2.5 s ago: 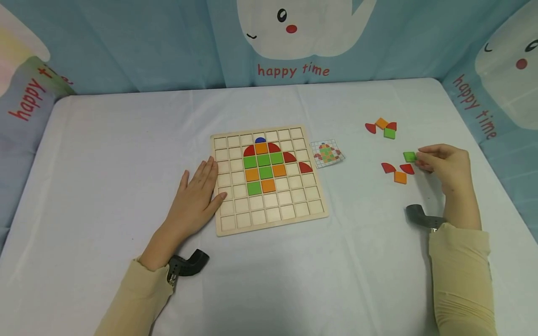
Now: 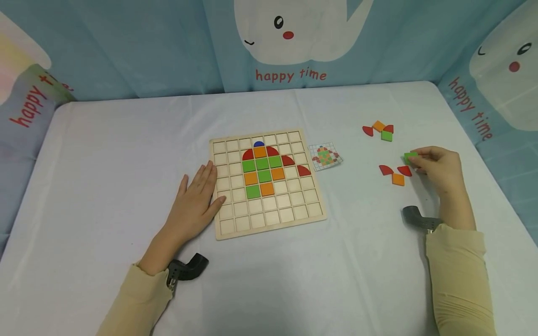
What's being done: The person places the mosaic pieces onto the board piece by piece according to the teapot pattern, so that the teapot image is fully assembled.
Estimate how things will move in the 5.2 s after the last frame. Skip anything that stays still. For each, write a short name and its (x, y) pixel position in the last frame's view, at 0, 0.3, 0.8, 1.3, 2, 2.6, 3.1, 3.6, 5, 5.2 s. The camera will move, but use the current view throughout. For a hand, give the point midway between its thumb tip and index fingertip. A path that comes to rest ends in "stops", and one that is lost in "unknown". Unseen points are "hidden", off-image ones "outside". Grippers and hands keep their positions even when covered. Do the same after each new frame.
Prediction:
green square tile: (411, 157) (414, 153) (413, 145) (413, 142) (385, 146) (368, 153) (357, 159) (334, 173) (285, 186) (282, 186)
right hand: (408, 153) (411, 151) (413, 143) (414, 140) (386, 146) (369, 153) (357, 159) (332, 173) (283, 183) (283, 183)

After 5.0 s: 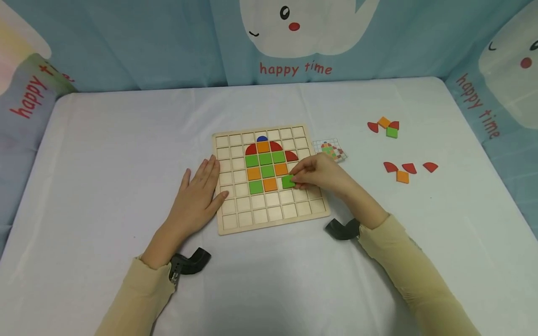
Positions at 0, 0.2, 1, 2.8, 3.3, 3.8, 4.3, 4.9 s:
right hand: (286, 179) (286, 179) (291, 178) (379, 158) (393, 155) (400, 155) (413, 153) (427, 153)

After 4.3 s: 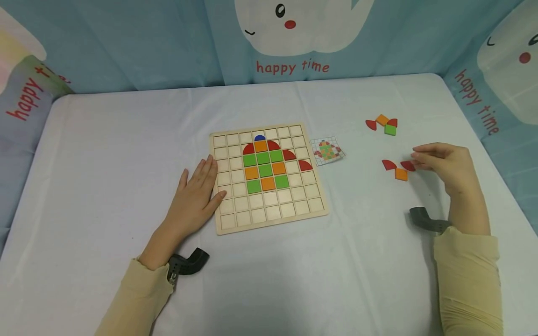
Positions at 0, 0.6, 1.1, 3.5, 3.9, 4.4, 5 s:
right hand: (411, 150) (426, 151) (432, 156) (426, 159) unknown

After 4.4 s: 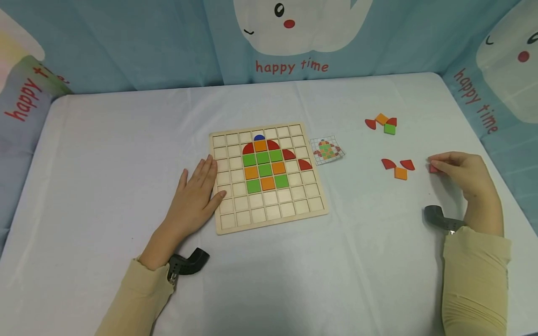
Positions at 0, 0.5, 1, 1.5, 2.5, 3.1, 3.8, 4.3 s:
red quarter-circle tile: (434, 168) (423, 164) (400, 165) (395, 168) (371, 162) (344, 174) (320, 177) (310, 177)
right hand: (427, 160) (417, 156) (400, 161) (394, 167) (370, 162) (343, 174) (319, 179) (309, 178)

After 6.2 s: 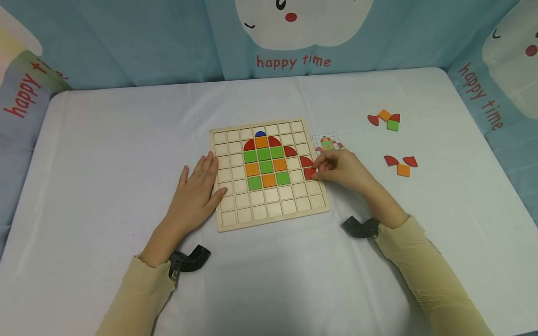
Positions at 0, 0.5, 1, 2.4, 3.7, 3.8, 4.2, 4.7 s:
right hand: (310, 173) (312, 171) (311, 167) (399, 153) (410, 160) (410, 160) (410, 161) (406, 159)

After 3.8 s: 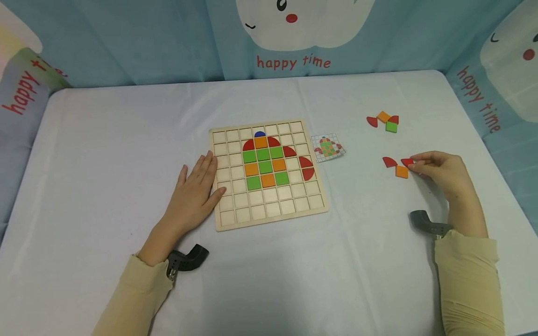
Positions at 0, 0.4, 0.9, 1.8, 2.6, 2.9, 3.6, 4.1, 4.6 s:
orange square tile: (383, 117) (383, 117) (383, 117) (383, 117) (383, 117) (384, 117) (385, 107) (345, 116) (325, 129)
right hand: (408, 161) (408, 162) (404, 161) (399, 122) (379, 113) (380, 116) (382, 104) (343, 113) (323, 127)

